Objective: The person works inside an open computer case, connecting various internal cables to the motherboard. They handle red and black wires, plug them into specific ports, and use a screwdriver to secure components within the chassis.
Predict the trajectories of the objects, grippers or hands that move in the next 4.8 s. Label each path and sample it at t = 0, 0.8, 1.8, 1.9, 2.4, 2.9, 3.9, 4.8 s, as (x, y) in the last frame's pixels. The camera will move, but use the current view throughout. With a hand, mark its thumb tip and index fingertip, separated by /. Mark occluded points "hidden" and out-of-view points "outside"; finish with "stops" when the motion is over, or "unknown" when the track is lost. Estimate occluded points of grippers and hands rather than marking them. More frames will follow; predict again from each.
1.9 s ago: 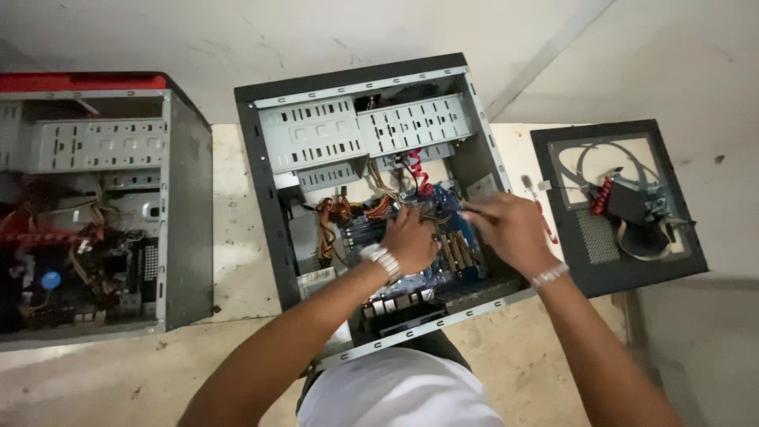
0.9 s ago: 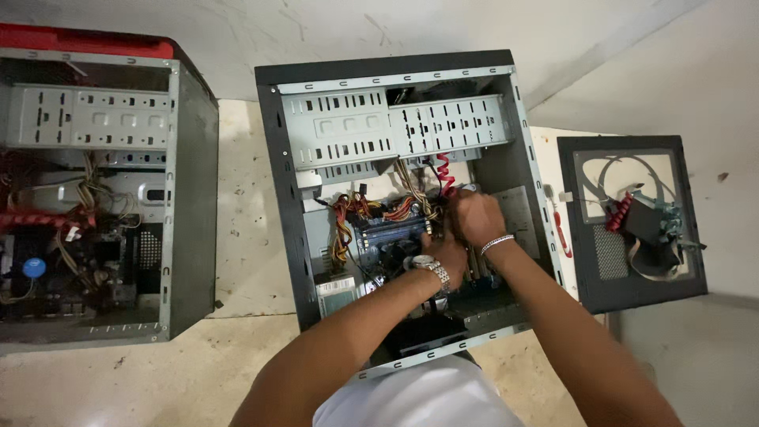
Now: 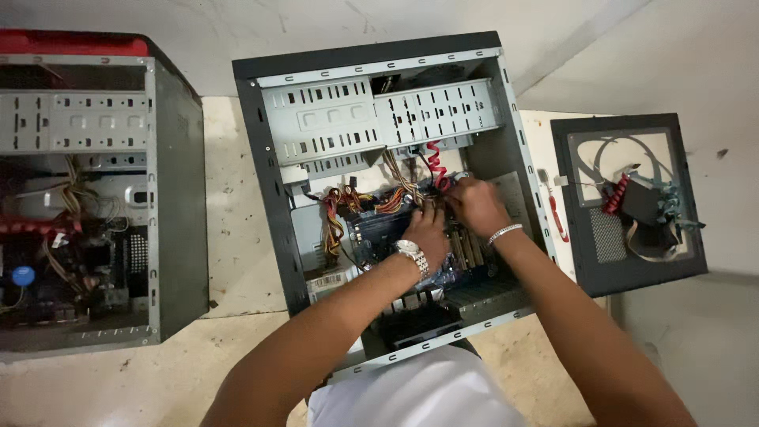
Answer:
left hand: (447, 238)/(441, 220) (438, 246)/(435, 240) (444, 244)/(440, 240) (445, 244)/(441, 239) (440, 244)/(440, 240) (441, 242)/(442, 236) (439, 224)/(443, 218) (446, 267)/(441, 252)
right hand: (451, 198)/(450, 198) (443, 197)/(448, 201) (447, 196)/(455, 200) (446, 196)/(451, 199) (447, 193)/(444, 194) (447, 197)/(445, 198) (459, 183)/(456, 170) (472, 182)/(465, 169)

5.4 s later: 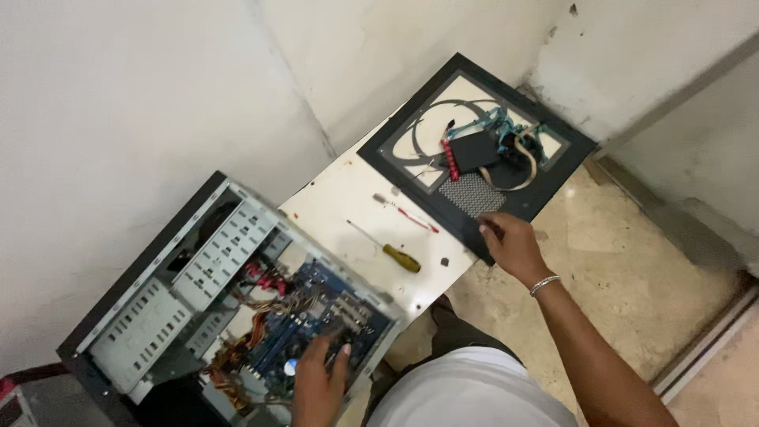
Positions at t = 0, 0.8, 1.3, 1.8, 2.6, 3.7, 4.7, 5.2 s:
red coiled SATA cable: (451, 159) (437, 154) (464, 157) (368, 295) (294, 415) (261, 400) (338, 242) (342, 234)
left hand: (345, 342)/(338, 330) (385, 312)/(384, 318) (385, 313)/(372, 308) (354, 380)/(333, 343) outside/(245, 423) outside (358, 316)/(350, 313) (343, 330)/(337, 318)
right hand: (480, 227)/(478, 216) (436, 149)/(438, 145) (461, 138)/(463, 132) (358, 274)/(355, 267) outside outside (303, 284)/(314, 282) (309, 276)/(322, 272)

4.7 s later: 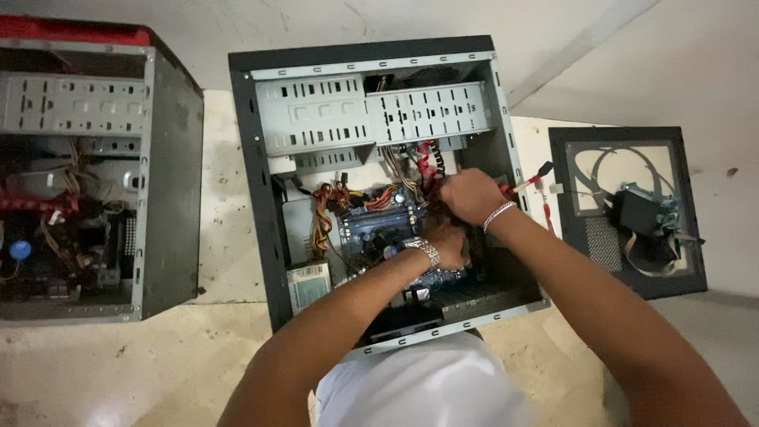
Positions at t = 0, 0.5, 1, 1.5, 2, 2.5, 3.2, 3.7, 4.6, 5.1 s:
red coiled SATA cable: (504, 191) (504, 187) (504, 183) (503, 187) (505, 191) (463, 186) hidden hidden hidden hidden
left hand: (473, 261)/(460, 252) (459, 263)/(450, 248) (462, 264)/(455, 250) (464, 266)/(456, 245) (464, 270)/(456, 246) (468, 249)/(463, 234) (458, 253)/(455, 229) (461, 253)/(458, 230) (460, 259)/(455, 236) (438, 283)/(438, 258)
right hand: (451, 198)/(460, 204) (453, 195)/(464, 201) (454, 197)/(463, 202) (450, 197)/(460, 202) (447, 192)/(456, 198) (456, 188)/(453, 181) (457, 192)/(462, 197) (444, 190)/(444, 187) (439, 186)/(437, 182) (457, 195)/(459, 199)

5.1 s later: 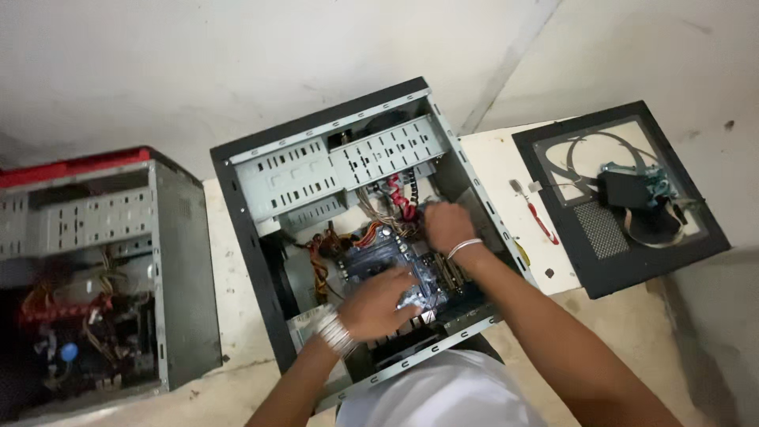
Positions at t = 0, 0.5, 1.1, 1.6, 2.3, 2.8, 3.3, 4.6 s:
red coiled SATA cable: hidden (427, 172) (414, 184) (428, 190) stops
left hand: (418, 302)/(418, 279) (391, 341)/(384, 312) (388, 345)/(381, 314) (380, 327)/(377, 302) (415, 265)/(416, 251) (436, 270)/(424, 277) (483, 278)/(478, 276) (514, 283)/(501, 271)
right hand: (433, 218)/(436, 221) (410, 191)/(417, 183) (415, 180)/(407, 170) (437, 195)/(439, 177) (574, 289)/(567, 278) (586, 281)/(577, 274) (559, 237)/(551, 232) (529, 311)/(524, 313)

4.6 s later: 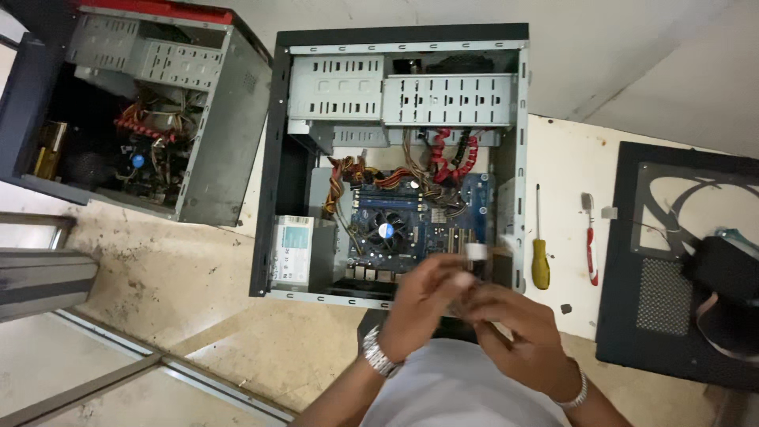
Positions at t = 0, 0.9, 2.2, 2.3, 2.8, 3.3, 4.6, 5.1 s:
power adapter cable with white plug: (474, 263) (386, 237) (400, 177) (392, 168) (403, 167) (402, 169) (373, 170) (378, 185)
bundle of multicolored power supply wires: (339, 180) (339, 180) (356, 181) (352, 178) (358, 174) (367, 172) (345, 182) (347, 176)
left hand: (468, 281)/(472, 266) (368, 245)/(374, 235) (373, 180)/(377, 158) (372, 177)/(379, 163) (361, 155)/(361, 154) (370, 159)/(360, 165) (357, 167)/(364, 162) (355, 147)/(358, 134)
right hand: (473, 316)/(466, 315) (402, 246)/(403, 235) (394, 192)/(396, 181) (389, 183)/(389, 176) (407, 176)/(407, 172) (407, 178)/(410, 177) (382, 181)/(377, 169) (367, 195)/(374, 192)

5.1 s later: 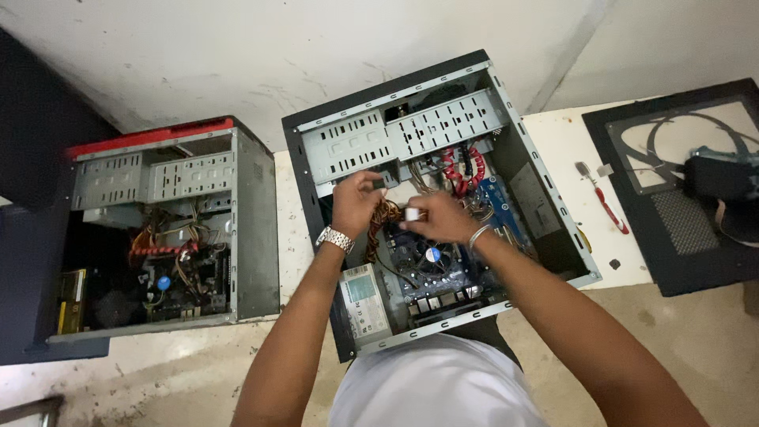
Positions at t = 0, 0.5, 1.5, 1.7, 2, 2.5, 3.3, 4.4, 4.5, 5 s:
power adapter cable with white plug: (413, 215) (389, 220) (414, 202) (412, 211) (411, 205) (412, 201) (415, 209) (418, 217) (417, 215) (415, 210)
bundle of multicolored power supply wires: (381, 218) (374, 212) (396, 210) (397, 205) (398, 205) (392, 203) (394, 207) (396, 211) (395, 207) (384, 207)
left hand: (381, 190)/(379, 178) (366, 186)/(366, 171) (407, 225)/(401, 213) (416, 222)/(400, 215) (404, 220)/(397, 211) (395, 213)/(386, 214) (394, 211)/(405, 201) (397, 218)/(407, 211) (398, 215)/(405, 203) (407, 207)/(402, 197)
right hand: (406, 227)/(412, 222) (385, 232)/(397, 222) (403, 220)/(411, 216) (403, 228)/(409, 221) (399, 223)/(403, 218) (394, 218)/(392, 206) (422, 216)/(415, 220) (419, 218)/(418, 219) (420, 216)/(418, 218) (412, 210)/(416, 213)

